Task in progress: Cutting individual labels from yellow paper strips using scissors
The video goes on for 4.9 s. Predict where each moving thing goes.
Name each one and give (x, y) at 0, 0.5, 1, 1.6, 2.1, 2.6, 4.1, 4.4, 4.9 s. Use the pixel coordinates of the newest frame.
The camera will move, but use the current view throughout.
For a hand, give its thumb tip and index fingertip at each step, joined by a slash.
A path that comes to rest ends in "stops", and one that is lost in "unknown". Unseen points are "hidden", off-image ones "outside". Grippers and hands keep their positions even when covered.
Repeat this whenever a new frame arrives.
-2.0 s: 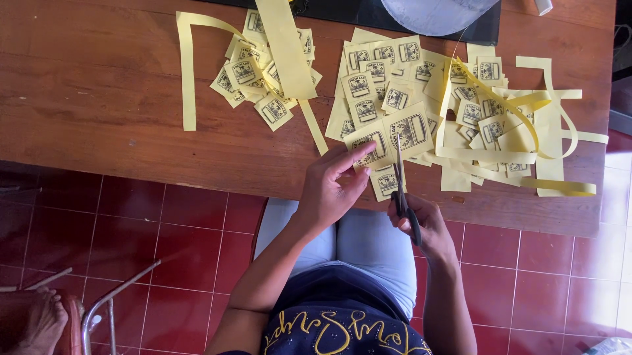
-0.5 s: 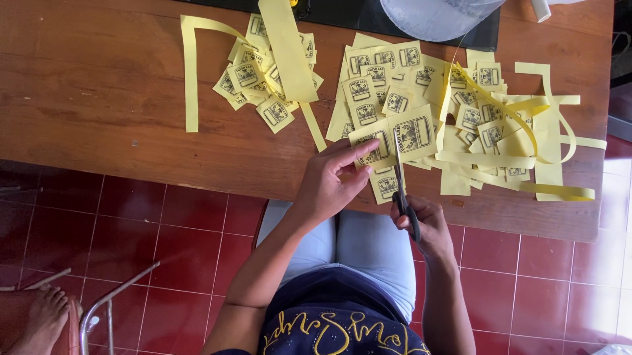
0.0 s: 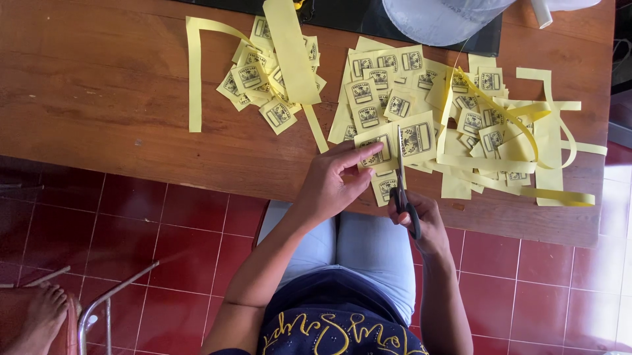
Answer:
black-handled scissors: (402, 185) (401, 185) (401, 182) (403, 181) (402, 182) (398, 184) (398, 171) (404, 137) (424, 123)
short yellow label piece: (385, 146) (382, 147) (381, 152) (382, 157) (384, 159) (380, 164) (380, 155) (388, 120) (390, 90)
left hand: (369, 170)/(381, 139) (369, 171)/(383, 141) (372, 175)/(387, 145) (374, 182)/(389, 153) (374, 180)/(389, 152) (372, 187)/(385, 156) (374, 175)/(388, 144) (383, 140)/(396, 113) (384, 104)/(395, 70)
right hand: (397, 217)/(387, 213) (394, 212)/(388, 215) (395, 209)/(384, 209) (398, 209)/(382, 206) (398, 209)/(384, 207) (395, 212)/(381, 209) (392, 190)/(380, 193) (400, 151)/(389, 163) (406, 137)/(403, 150)

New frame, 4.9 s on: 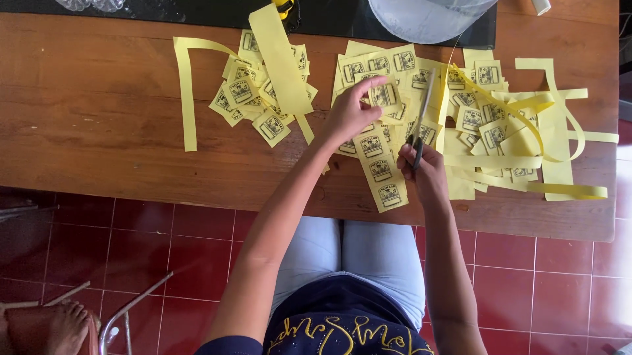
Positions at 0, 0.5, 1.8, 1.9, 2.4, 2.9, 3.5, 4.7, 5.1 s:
black-handled scissors: (420, 128) (415, 174) (405, 150) (405, 148) (463, 158) (481, 159) (467, 188) (384, 215) (385, 210)
long yellow label strip: (372, 146) (372, 146) (364, 149) (365, 152) (356, 150) (362, 170) (338, 188) (323, 194) (326, 192)
left hand: (378, 110)/(386, 75) (343, 87)/(350, 77) (328, 114)/(329, 113) (336, 116)/(327, 114) (299, 137)/(304, 130) (299, 165)/(297, 165) (372, 189)/(372, 185) (361, 182)/(348, 163) (366, 185)/(346, 162)
right hand: (402, 144)/(400, 157) (394, 191)/(394, 191) (386, 169)/(401, 173) (387, 170)/(402, 175) (417, 163)/(431, 161) (421, 169)/(442, 166) (403, 184)/(428, 182) (369, 245)/(370, 237) (372, 238)/(369, 232)

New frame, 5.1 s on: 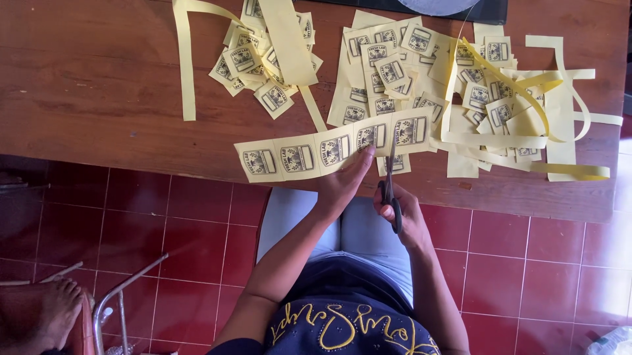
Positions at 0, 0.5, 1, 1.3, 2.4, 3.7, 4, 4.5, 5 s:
black-handled scissors: (390, 180) (392, 181) (394, 180) (393, 178) (397, 181) (402, 178) stops
long yellow label strip: (335, 150) (337, 151) (339, 154) (339, 154) (345, 150) (349, 154) stops
left hand: (372, 154)/(353, 129) (374, 157)/(358, 135) (375, 158)/(356, 130) (376, 158)/(351, 125) (378, 162)/(356, 129) (385, 166)/(377, 141) (384, 169)/(375, 144) (387, 170)/(378, 141) (387, 162)/(380, 136)
right hand: (377, 208)/(373, 204) (384, 210)/(374, 204) (385, 210)/(375, 204) (386, 210)/(375, 206) (385, 212)/(380, 209) (392, 210)/(378, 200) (387, 206)/(378, 204) (394, 206)/(382, 199) (390, 201)/(383, 202)

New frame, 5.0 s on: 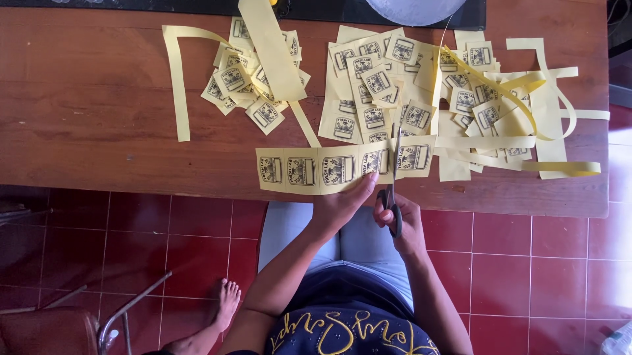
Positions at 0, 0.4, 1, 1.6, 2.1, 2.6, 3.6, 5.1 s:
black-handled scissors: (393, 184) (395, 184) (395, 171) (426, 136) (456, 149) (405, 200) (394, 174) (394, 175)
long yellow label strip: (341, 169) (341, 173) (327, 163) (338, 137) (357, 159) (336, 140) (351, 142) (357, 142)
left hand: (374, 175)/(366, 150) (374, 178)/(370, 165) (371, 165)/(369, 162) (375, 154)/(371, 160) (371, 168)/(363, 169) (344, 128)/(356, 154) (363, 154)/(354, 142) (367, 161)/(348, 129)
right hand: (380, 212)/(375, 213) (386, 211)/(376, 209) (383, 190)/(373, 196) (389, 151)/(395, 153) (404, 162)/(421, 160) (397, 224)/(387, 224) (385, 202)/(375, 197) (386, 205)/(375, 199)

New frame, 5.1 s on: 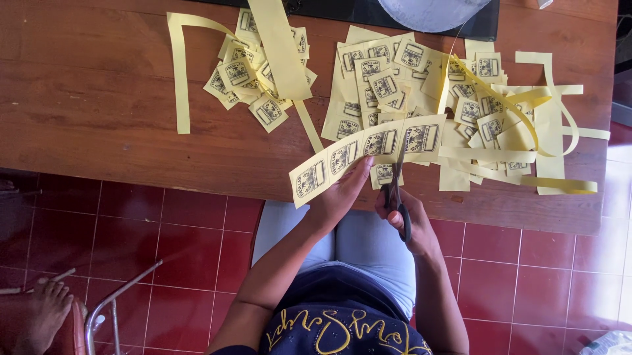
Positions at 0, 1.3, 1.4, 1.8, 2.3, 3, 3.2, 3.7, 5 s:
long yellow label strip: (362, 149) (362, 148) (363, 148) (362, 149) (358, 152) (363, 156) (363, 155) (364, 156) (367, 164)
left hand: (371, 168)/(355, 135) (372, 165)/(347, 135) (375, 167)/(351, 139) (372, 168)/(353, 138) (367, 168)/(351, 142) (375, 176)/(361, 149) (374, 176)/(358, 146) (375, 175)/(363, 146) (380, 183)/(370, 161)

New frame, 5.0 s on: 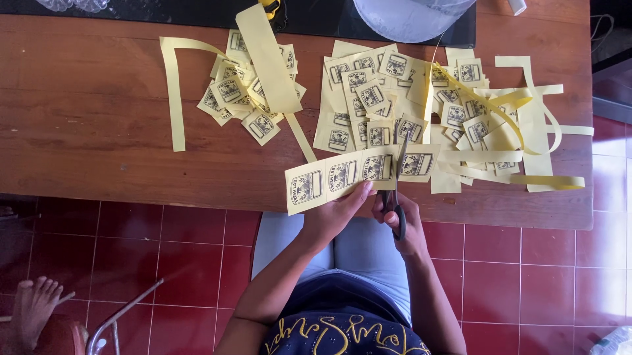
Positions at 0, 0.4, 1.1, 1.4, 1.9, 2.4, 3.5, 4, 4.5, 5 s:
black-handled scissors: (395, 185) (394, 184) (397, 179) (390, 161) (414, 142) (458, 151) (375, 203) stops
long yellow label strip: (357, 172) (346, 174) (344, 174) (341, 156) (344, 147) (363, 157) (352, 162) stops
left hand: (371, 189)/(360, 168) (369, 187)/(354, 164) (370, 185)/(363, 169) (375, 164)/(373, 166) (371, 153)/(368, 162) (368, 170)/(372, 169) (357, 179)/(353, 176) (357, 183)/(352, 168) (356, 186)/(348, 161) (357, 186)/(347, 160)
right hand: (387, 214)/(374, 208) (382, 209)/(375, 213) (386, 202)/(375, 205) (379, 179)/(373, 190) (381, 157)/(386, 157) (401, 166)/(417, 160) (363, 235)/(361, 229) (368, 231)/(357, 221) stops

